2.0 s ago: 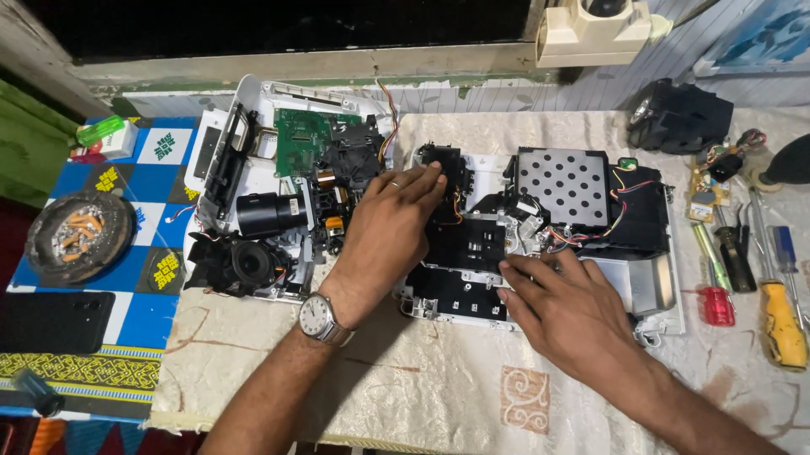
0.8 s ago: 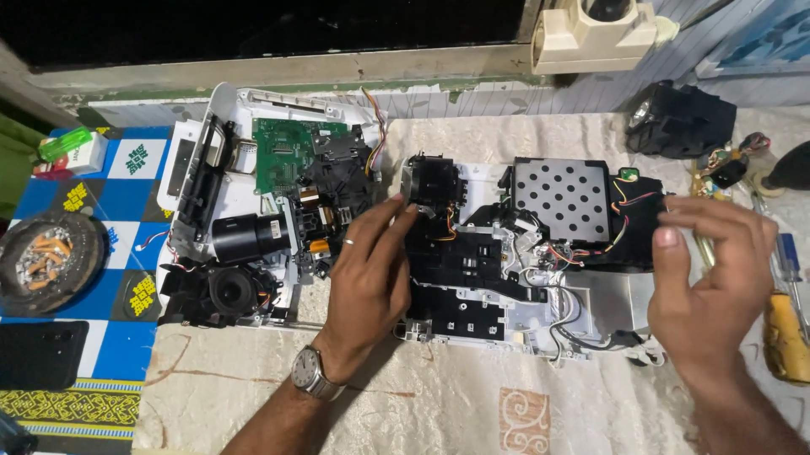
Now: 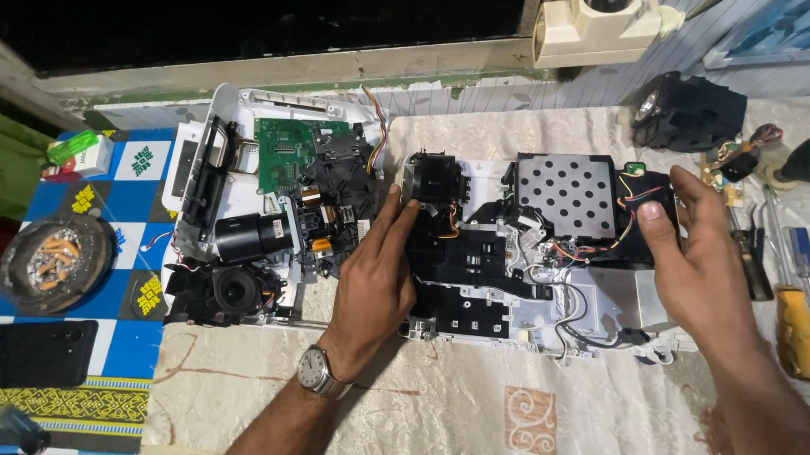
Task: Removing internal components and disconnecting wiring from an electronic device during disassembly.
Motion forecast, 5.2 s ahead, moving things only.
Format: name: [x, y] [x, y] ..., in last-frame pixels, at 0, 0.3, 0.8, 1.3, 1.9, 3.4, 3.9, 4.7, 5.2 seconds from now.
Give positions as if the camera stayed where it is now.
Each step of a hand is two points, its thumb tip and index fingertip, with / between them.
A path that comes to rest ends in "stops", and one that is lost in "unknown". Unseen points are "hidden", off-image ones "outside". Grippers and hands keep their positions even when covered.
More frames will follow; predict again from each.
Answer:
left hand: [392, 258]/[413, 202] [392, 256]/[410, 201] [391, 259]/[411, 201] [390, 257]/[410, 201] [393, 260]/[418, 216] [427, 252]/[444, 185] [408, 247]/[443, 184] [382, 300]/[380, 265] [399, 301]/[399, 269]
right hand: [652, 207]/[681, 168] [647, 206]/[668, 173] [645, 207]/[666, 174] [643, 207]/[660, 173] [643, 208]/[663, 173] [641, 213]/[662, 174] [641, 209]/[662, 172] [645, 205]/[672, 172] [637, 214]/[679, 168]

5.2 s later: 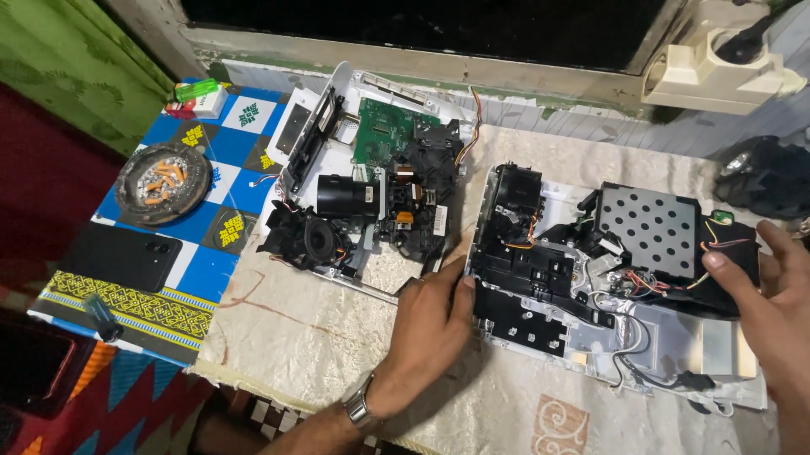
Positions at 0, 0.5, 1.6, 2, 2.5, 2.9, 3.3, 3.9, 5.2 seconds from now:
white projector chassis with perforated metal plate: [610, 283] [621, 280] [622, 288] [628, 287] [622, 284] [604, 281] stops
left hand: [467, 281]/[468, 256] [487, 272]/[465, 240] [503, 238]/[462, 218] [511, 277]/[471, 217] [513, 264]/[475, 211] [509, 207]/[488, 197] [511, 209]/[474, 200] [553, 278]/[519, 218] [560, 273]/[556, 268]
right hand: [711, 256]/[762, 223] [734, 268]/[770, 210] [747, 283]/[808, 206] [749, 281]/[808, 207] [734, 279]/[797, 207] [761, 256]/[756, 212] [753, 257]/[745, 220] [783, 252]/outside [606, 330]/[587, 279]

